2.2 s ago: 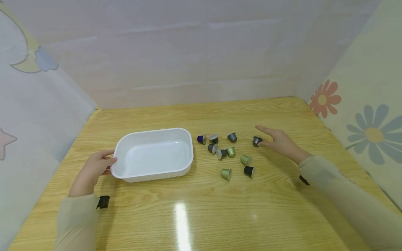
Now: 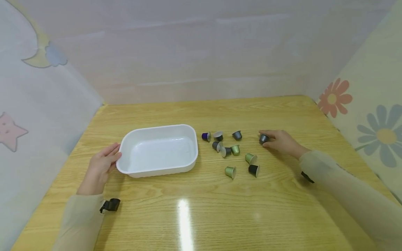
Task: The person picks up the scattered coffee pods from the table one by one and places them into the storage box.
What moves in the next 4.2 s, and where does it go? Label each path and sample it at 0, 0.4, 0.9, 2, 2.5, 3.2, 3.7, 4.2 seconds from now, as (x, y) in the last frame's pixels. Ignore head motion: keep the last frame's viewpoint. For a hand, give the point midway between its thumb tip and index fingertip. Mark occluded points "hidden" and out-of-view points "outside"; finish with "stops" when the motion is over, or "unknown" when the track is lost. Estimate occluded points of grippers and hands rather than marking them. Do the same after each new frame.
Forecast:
dark gray coffee pod: (264, 139) (263, 135) (253, 132) (223, 130) (210, 131) (192, 135) (183, 142) (180, 147)
right hand: (266, 138) (265, 135) (256, 132) (225, 129) (211, 131) (193, 135) (184, 142) (181, 147)

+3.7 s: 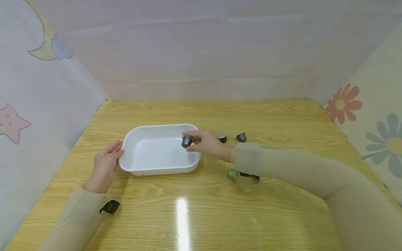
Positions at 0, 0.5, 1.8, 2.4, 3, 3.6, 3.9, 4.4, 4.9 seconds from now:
dark gray coffee pod: (187, 142) (184, 147) (186, 161) stops
black coffee pod: (256, 178) (256, 178) (256, 178) (256, 178) (256, 178) (256, 178) (258, 173) (259, 173) (257, 168)
right hand: (188, 142) (185, 147) (226, 149) (239, 151) (254, 158) (258, 170) (258, 173) (256, 175) (255, 170)

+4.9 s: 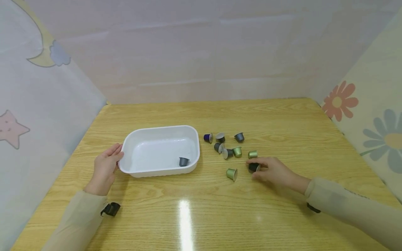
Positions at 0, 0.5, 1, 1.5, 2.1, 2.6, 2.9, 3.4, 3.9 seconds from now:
black coffee pod: (254, 167) (248, 160) (234, 155) (219, 146) (209, 138) (197, 135) (187, 135) (181, 136) (174, 136)
right hand: (253, 170) (248, 162) (233, 157) (219, 148) (209, 140) (196, 137) (186, 137) (179, 137) (172, 138)

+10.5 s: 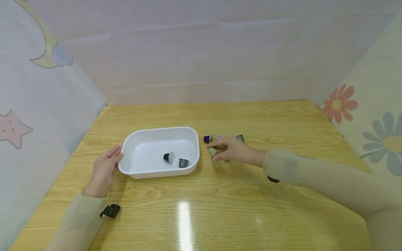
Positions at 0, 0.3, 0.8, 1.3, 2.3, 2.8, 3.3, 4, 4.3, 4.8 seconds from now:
green coffee pod: (213, 152) (207, 150) (200, 149) (189, 148) (171, 151) (162, 152) (154, 152) (146, 155) (145, 157) (148, 165)
right hand: (214, 155) (208, 153) (200, 151) (190, 150) (170, 154) (160, 153) (152, 154) (144, 157) (144, 158) (155, 151)

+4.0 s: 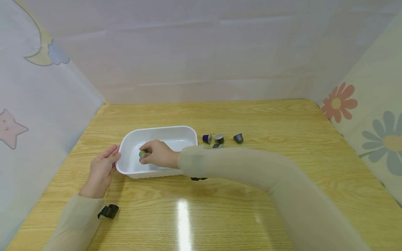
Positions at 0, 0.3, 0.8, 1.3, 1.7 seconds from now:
green coffee pod: (144, 155) (143, 157) (146, 166) stops
right hand: (142, 157) (142, 158) (154, 151) (177, 145) (192, 143)

